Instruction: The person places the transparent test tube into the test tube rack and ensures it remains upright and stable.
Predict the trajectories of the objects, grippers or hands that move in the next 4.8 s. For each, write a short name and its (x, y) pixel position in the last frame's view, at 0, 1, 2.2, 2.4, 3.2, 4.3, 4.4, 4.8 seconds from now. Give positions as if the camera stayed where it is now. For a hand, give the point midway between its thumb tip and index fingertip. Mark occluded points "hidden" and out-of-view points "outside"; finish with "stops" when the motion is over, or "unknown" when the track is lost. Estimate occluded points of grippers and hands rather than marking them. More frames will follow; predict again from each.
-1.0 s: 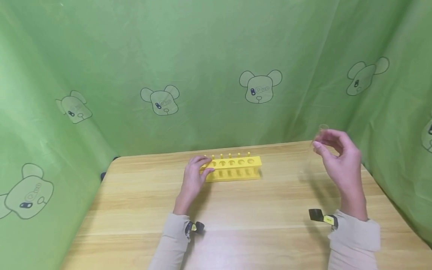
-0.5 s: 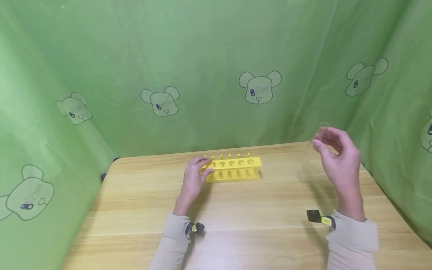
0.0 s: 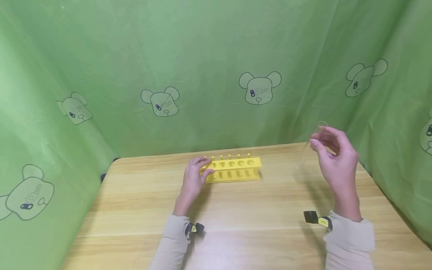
transparent test tube: (309, 147) (299, 148) (293, 147) (293, 147) (284, 148) (273, 149) stops
right hand: (325, 135) (314, 135) (307, 136) (306, 135) (299, 137) (289, 138) stops

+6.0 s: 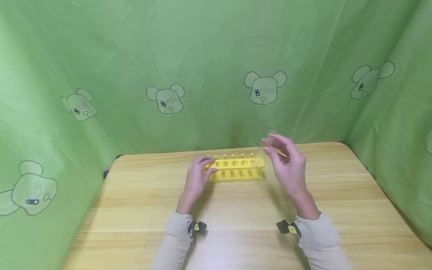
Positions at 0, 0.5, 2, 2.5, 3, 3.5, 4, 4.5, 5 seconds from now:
transparent test tube: (263, 150) (260, 150) (246, 144) (240, 144) (238, 144) (237, 144) (237, 145) stops
right hand: (277, 142) (273, 142) (258, 136) (252, 135) (249, 135) (248, 136) (248, 137) stops

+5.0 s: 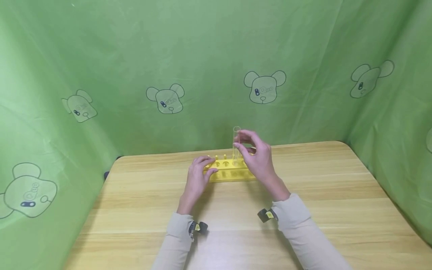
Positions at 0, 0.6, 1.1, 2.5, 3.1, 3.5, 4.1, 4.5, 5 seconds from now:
transparent test tube: (236, 147) (236, 150) (235, 151) (235, 156) stops
right hand: (247, 139) (246, 142) (246, 143) (245, 147) stops

